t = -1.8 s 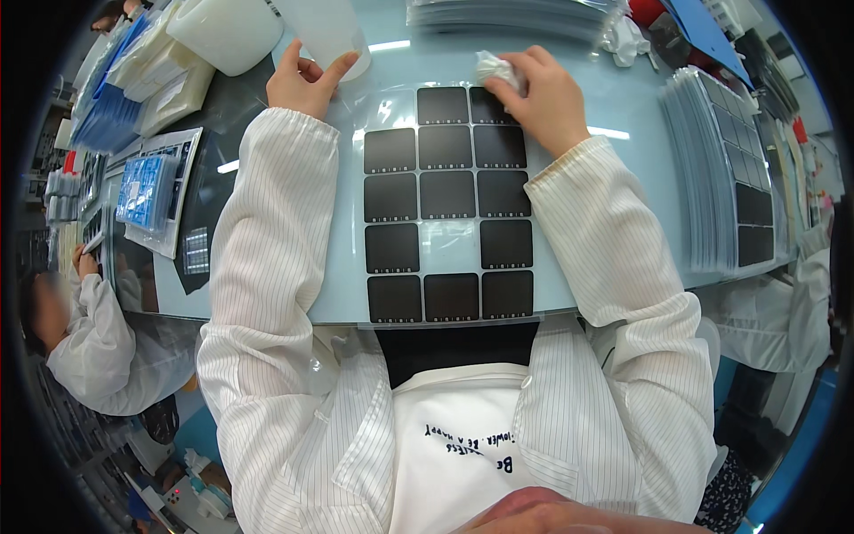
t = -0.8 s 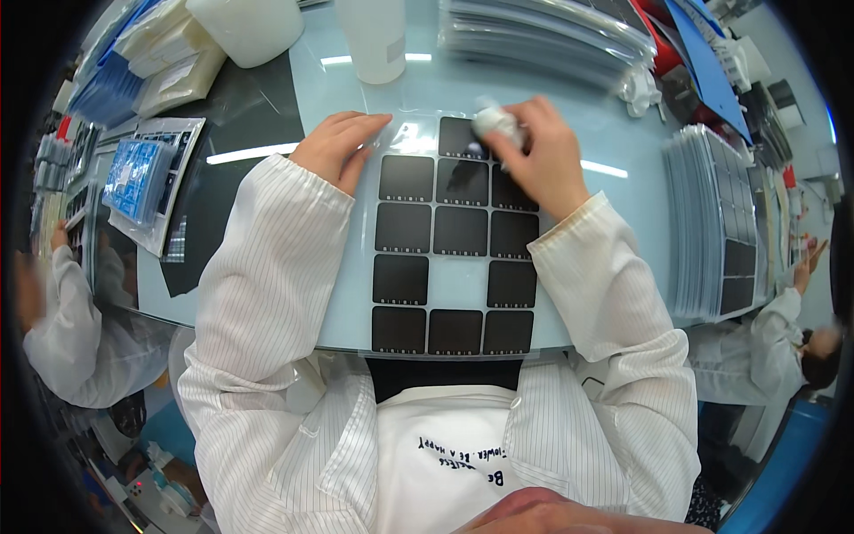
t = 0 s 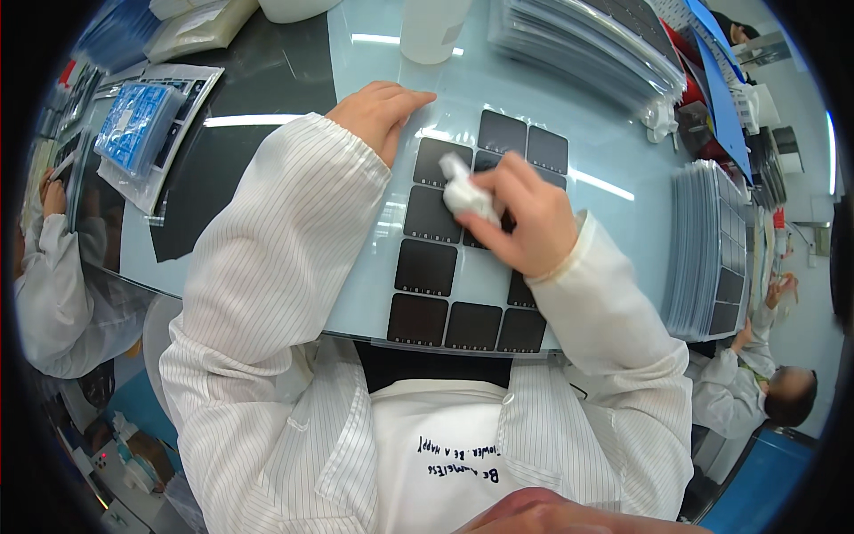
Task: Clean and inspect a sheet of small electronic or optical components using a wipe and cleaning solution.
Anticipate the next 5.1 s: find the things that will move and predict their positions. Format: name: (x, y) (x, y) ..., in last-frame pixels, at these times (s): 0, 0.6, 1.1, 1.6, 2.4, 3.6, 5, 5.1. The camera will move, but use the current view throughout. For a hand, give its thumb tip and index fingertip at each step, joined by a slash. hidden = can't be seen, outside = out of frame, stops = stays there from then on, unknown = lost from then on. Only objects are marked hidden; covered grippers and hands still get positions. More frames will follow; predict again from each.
crumpled white wipe: (468, 194) (470, 135) (456, 118) (562, 154) (562, 182) (444, 214) (517, 214) (522, 210)
left hand: (397, 111)/(427, 94) (398, 104)/(436, 81) (391, 104)/(427, 55) (394, 93)/(435, 51) (383, 89)/(416, 51) (399, 98)/(411, 65) (370, 60)/(375, 45) (378, 57)/(381, 42)
right hand: (473, 215)/(482, 186) (463, 151)/(477, 128) (445, 140)/(462, 116) (552, 158)/(569, 147) (555, 193)/(571, 175) (447, 231)/(456, 202) (517, 237)/(531, 219) (505, 238)/(522, 218)

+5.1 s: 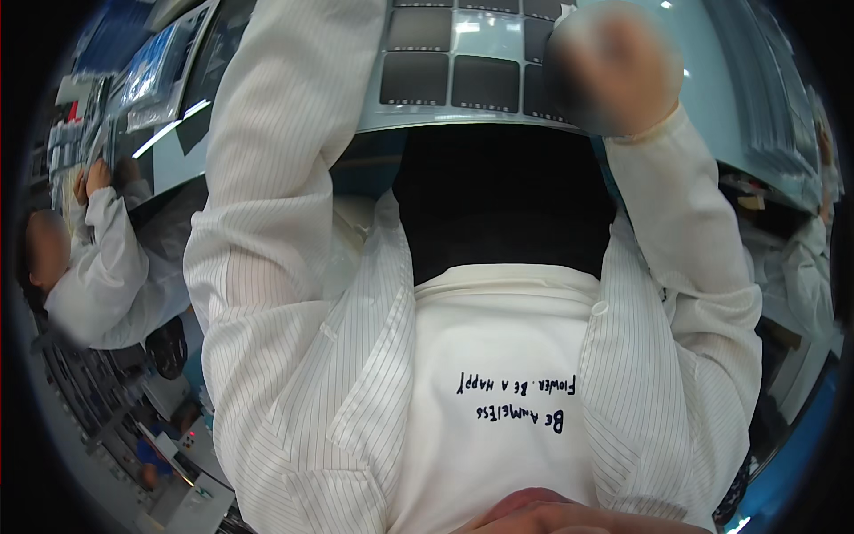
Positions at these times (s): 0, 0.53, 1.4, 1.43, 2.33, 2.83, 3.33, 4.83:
crumpled white wipe: (566, 19) (445, 69) (510, 84) (476, 91) outside outside (709, 5) (709, 5)
clear sheet of dark panels with two gaps: (487, 7) (487, 7) (487, 7) (487, 7) (509, 26) (284, 36) (284, 6) outside
left hand: outside outside outside outside (388, 134)/(382, 94) (193, 132)/(201, 111) (210, 90)/(193, 88) outside
right hand: (557, 52)/(570, 31) (449, 78)/(470, 52) (504, 89)/(524, 73) (483, 95)/(503, 76) (609, 18)/outside outside unknown

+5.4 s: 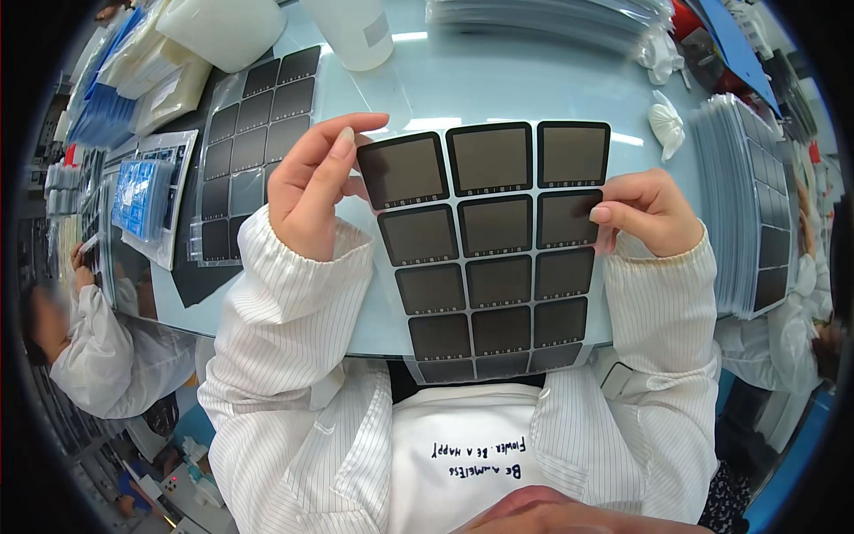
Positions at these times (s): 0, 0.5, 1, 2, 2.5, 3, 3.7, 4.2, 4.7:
clear sheet of fifteen dark panels: (498, 267) (495, 278) (496, 281) (493, 288) (485, 292) (476, 292) (471, 293) (493, 243) (490, 248)
left hand: (343, 134)/(378, 119) (336, 144)/(360, 139) (344, 144)/(365, 140) (338, 144)/(362, 138) (329, 146)/(352, 139) (316, 149)/(338, 137) (305, 140)/(327, 126) (367, 179)/(399, 169) (375, 174)/(401, 184)
right hand: (594, 208)/(606, 231) (596, 230)/(599, 239) (596, 234)/(604, 245) (596, 241)/(600, 248) (592, 250)/(599, 254) (588, 255)/(594, 258) (597, 215)/(595, 231) (643, 163)/(624, 153) (640, 160)/(630, 145)

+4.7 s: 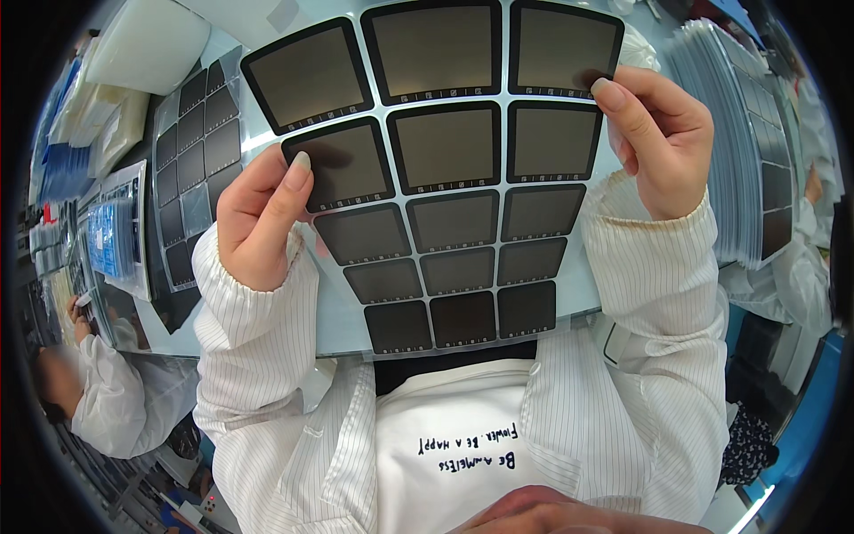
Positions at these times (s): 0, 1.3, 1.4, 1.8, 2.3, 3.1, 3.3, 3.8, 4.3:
clear sheet of fifteen dark panels: (454, 218) (459, 212) (461, 212) (459, 213) (460, 212) (461, 211) (462, 211) (466, 206) (502, 149)
left hand: (295, 167)/(330, 169) (284, 150)/(314, 120) (283, 151)/(313, 118) (285, 152)/(313, 118) (281, 154)/(312, 117) (289, 148)/(317, 118) (292, 147)/(319, 117) (281, 150)/(321, 122) (357, 201)/(364, 217)
right hand: (605, 94)/(592, 78) (618, 82)/(593, 74) (617, 81)/(592, 73) (616, 79)/(592, 72) (622, 81)/(592, 69) (618, 79)/(594, 69) (618, 82)/(594, 71) (630, 76)/(601, 54) (684, 65)/(657, 36)

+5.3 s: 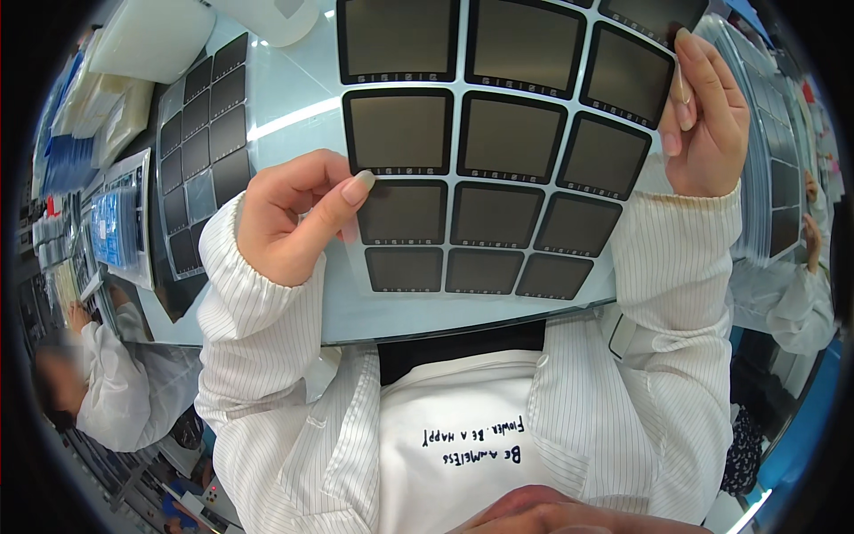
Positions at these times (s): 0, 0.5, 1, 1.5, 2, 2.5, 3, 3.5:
clear sheet of fifteen dark panels: (510, 138) (509, 139) (530, 89) (568, 56) (575, 56) (598, 36) (594, 38) (589, 53)
left hand: (357, 188)/(355, 208) (346, 184)/(343, 204) (333, 175)/(347, 183) (323, 169)/(340, 172) (341, 176)/(354, 182) (333, 163)/(351, 126) (328, 165)/(344, 123) (319, 167)/(332, 127)
right hand: (699, 61)/(670, 26) (706, 49)/(691, 57) (725, 43)/(713, 40) (768, 63)/(754, 115) (752, 70)/(731, 37) (762, 72)/(741, 38) (758, 70)/(740, 39) (760, 37)/(757, 82)

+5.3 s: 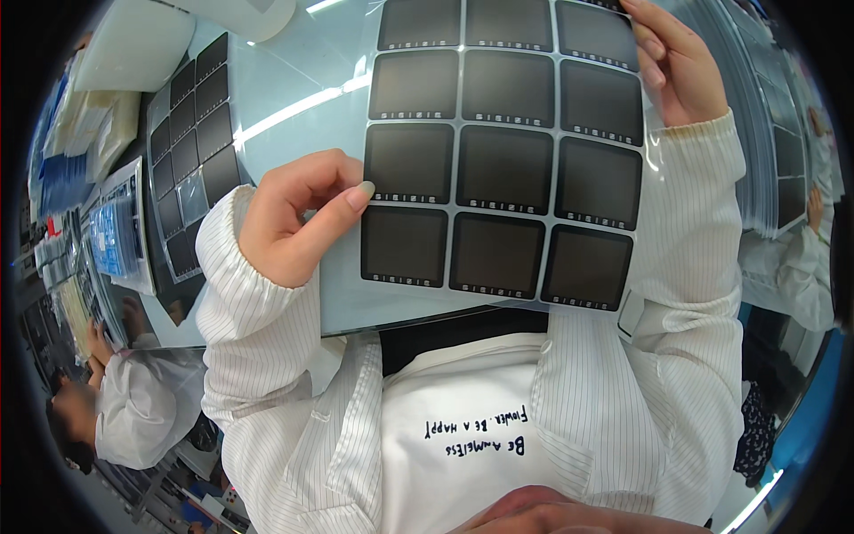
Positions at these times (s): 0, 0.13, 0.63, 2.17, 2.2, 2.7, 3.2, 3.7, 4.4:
clear sheet of fifteen dark panels: (508, 88) (504, 89) (500, 130) (495, 159) (494, 158) (491, 156) (488, 153) (465, 148) (427, 147)
left hand: (365, 194)/(362, 211) (357, 193)/(370, 168) (358, 181)/(356, 215) (366, 210)/(342, 256) (366, 210)/(342, 256) (363, 207)/(338, 254) (352, 195)/(320, 251) (370, 214)/(319, 235) (451, 272)/(384, 241)
right hand: (725, 36)/(721, 66) outside/(643, 17) outside/(639, 34) (624, 11)/(638, 52) (623, 10)/(637, 51) (615, 12)/(634, 58) (597, 19)/(598, 42) (560, 65)/(592, 110) (517, 258)/(502, 235)

